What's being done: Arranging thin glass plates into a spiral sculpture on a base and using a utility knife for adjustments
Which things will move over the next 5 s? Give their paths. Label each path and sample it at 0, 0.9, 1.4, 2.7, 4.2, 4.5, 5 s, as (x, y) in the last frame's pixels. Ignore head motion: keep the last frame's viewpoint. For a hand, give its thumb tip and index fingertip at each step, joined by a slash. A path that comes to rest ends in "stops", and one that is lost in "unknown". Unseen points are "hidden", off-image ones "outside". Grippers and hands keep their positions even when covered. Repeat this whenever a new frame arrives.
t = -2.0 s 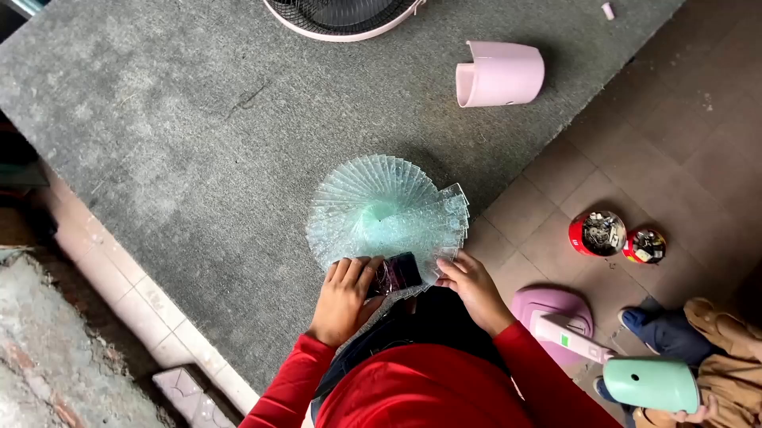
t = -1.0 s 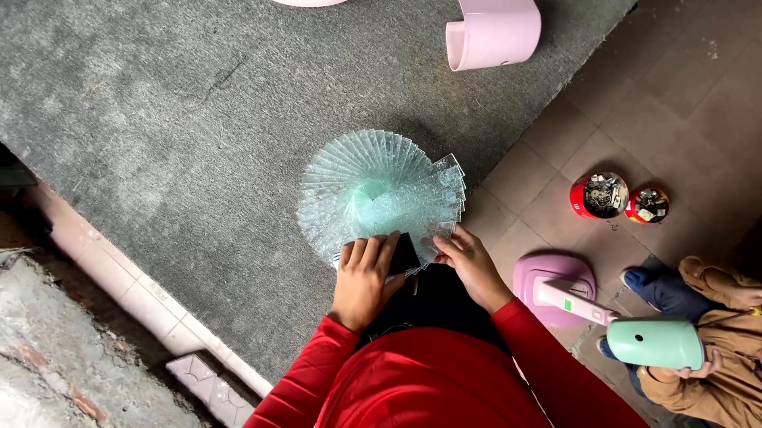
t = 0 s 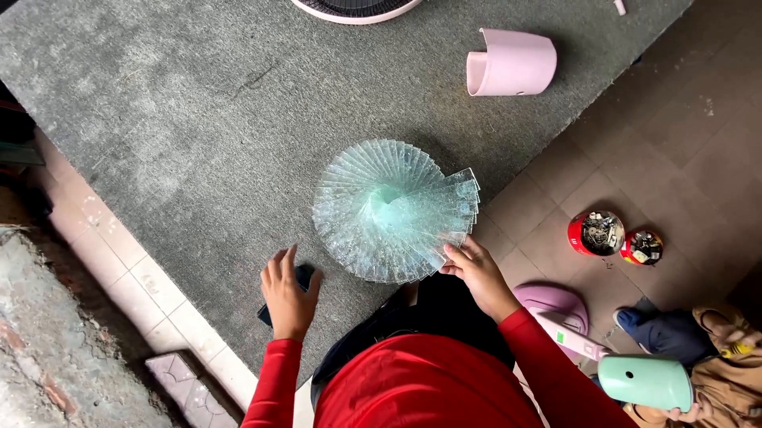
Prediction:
left hand: (318, 273)/(294, 246) (417, 301)/(430, 265) (420, 302)/(435, 267) (390, 291)/(394, 259) (387, 292)/(395, 261) (386, 292)/(394, 264) (382, 296)/(389, 270)
right hand: (444, 248)/(444, 239) (445, 244)/(442, 234) (448, 243)/(447, 236) (443, 252)/(442, 249) (425, 266)/(420, 266) (428, 264)/(421, 263) (421, 272)/(412, 267)

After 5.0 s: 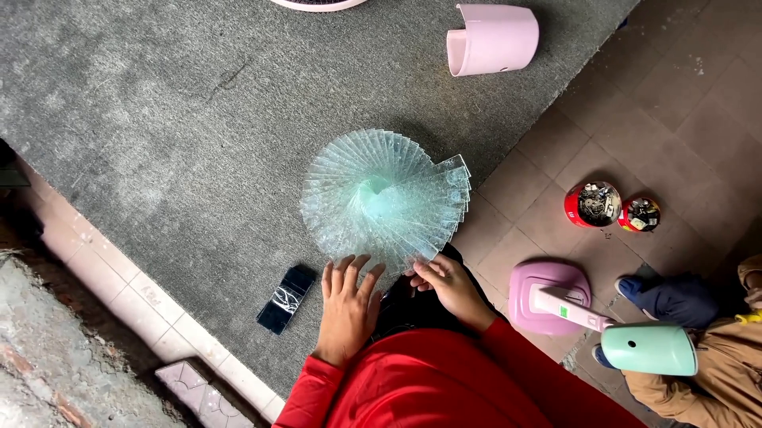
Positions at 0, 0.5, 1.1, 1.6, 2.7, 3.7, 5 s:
dark rectangular block wrapped with clear tape: (286, 298) (285, 296) (288, 290) (374, 264) (373, 265) (374, 267) (385, 256)
left hand: (378, 293)/(383, 267) (304, 294)/(271, 275) (301, 303)/(274, 273) (365, 285)/(380, 249) (363, 289)/(376, 245) (368, 292)/(375, 246) (386, 279)/(381, 237)
right hand: (416, 265)/(407, 261) (412, 268)/(403, 268) (412, 269)/(405, 273) (412, 274)/(413, 279) (411, 282)/(413, 278) (414, 271)/(417, 278) (416, 274)/(418, 271)

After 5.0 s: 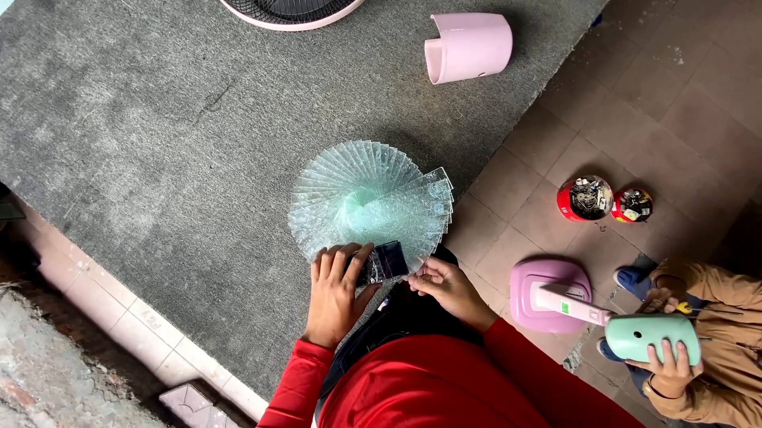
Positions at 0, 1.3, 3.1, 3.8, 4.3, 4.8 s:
dark rectangular block wrapped with clear tape: (376, 265) (398, 262) (380, 268) (380, 268) (385, 262) (391, 260)
left hand: (379, 288)/(370, 246) (401, 281)/(394, 243) (317, 341)/(299, 337) (398, 284)/(387, 269) (392, 261)/(384, 253) (391, 260)/(378, 254)
right hand: (408, 280)/(410, 278) (407, 283)/(407, 281) (476, 258)/(465, 257) (397, 251)/(362, 244) (392, 277)/(345, 258) (398, 269)/(352, 258)

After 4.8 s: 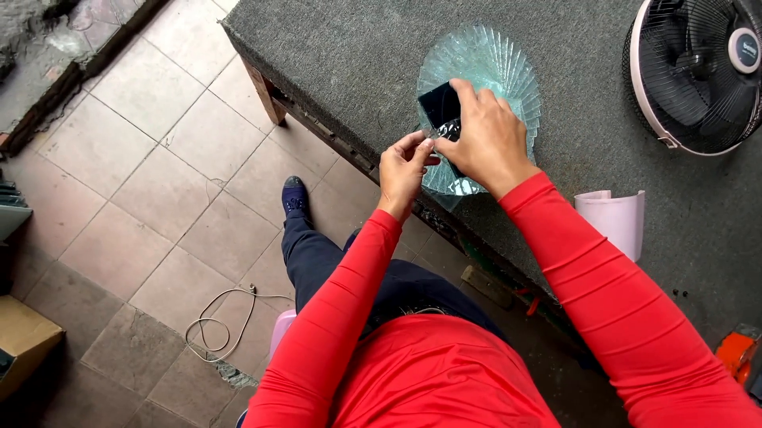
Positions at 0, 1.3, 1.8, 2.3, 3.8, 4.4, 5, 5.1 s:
left hand: (431, 140)/(427, 131) (405, 137)/(409, 130) (416, 144)/(414, 136) (417, 143)/(415, 135) (428, 147)/(459, 100) (425, 154)/(487, 123) (428, 145)/(481, 133) (428, 145)/(481, 133)
right hand: (436, 140)/(455, 83) (467, 118)/(477, 85) (442, 148)/(452, 99) (446, 157)/(461, 112) (573, 187)/(582, 168) (513, 238)/(507, 226) (481, 201)/(480, 191) (480, 199)/(479, 190)

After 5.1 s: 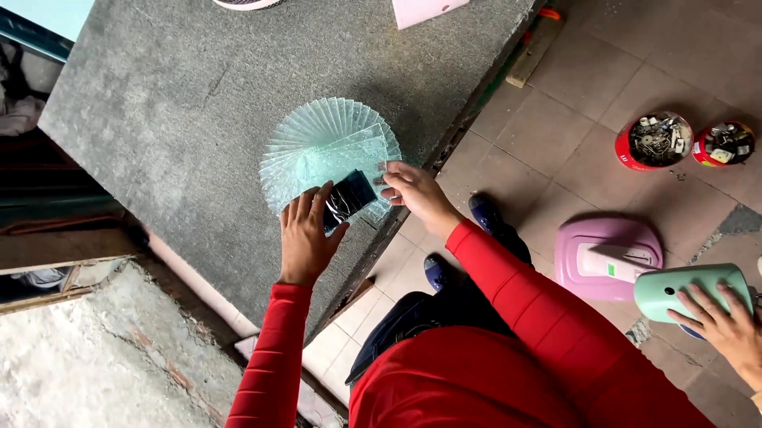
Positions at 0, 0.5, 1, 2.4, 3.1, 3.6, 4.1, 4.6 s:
left hand: (346, 225)/(328, 183) (342, 227)/(331, 186) (344, 219)/(340, 177) (329, 225)/(325, 187) (332, 229)/(328, 188) (334, 231)/(323, 184) (270, 229)/(251, 220) (297, 229)/(298, 230)
right hand: (387, 174)/(382, 167) (384, 181)/(379, 173) (389, 185)/(378, 181) (377, 181)/(375, 187) (375, 181)/(378, 177) (378, 165)/(385, 161) (429, 140)/(414, 146) (405, 164)/(407, 158)

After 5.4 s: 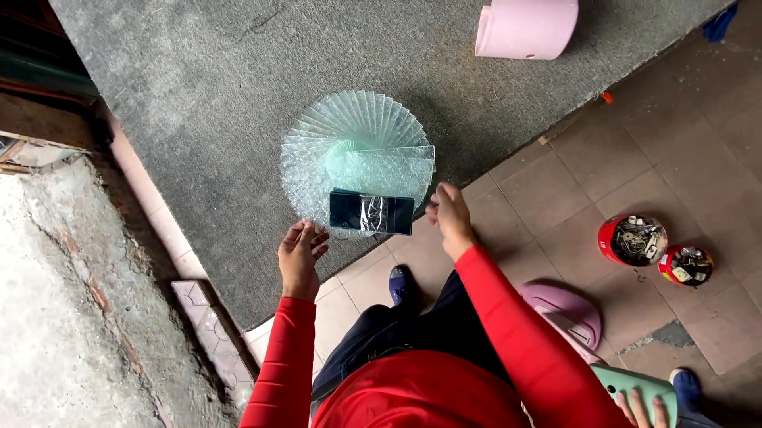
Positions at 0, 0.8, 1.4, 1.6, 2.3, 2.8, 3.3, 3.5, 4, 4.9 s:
dark rectangular block wrapped with clear tape: (371, 213) (371, 213) (382, 205) (385, 203) (380, 208) stops
left hand: (311, 222)/(313, 222) (311, 214)/(313, 219) (321, 218)/(323, 225) (322, 217)/(324, 224) (320, 219)/(321, 223) (320, 220)/(323, 226) (318, 220)/(319, 224) (317, 219)/(317, 223) (289, 227)/(295, 229) (337, 266)/(325, 260)
right hand: (441, 187)/(443, 185) (438, 205)/(421, 205) (412, 209)/(421, 199) (413, 207)/(422, 198) (405, 213)/(414, 202) (403, 214)/(416, 203) (406, 214)/(423, 199) (406, 213)/(424, 198) (432, 208)/(438, 201) (454, 290)/(453, 283)

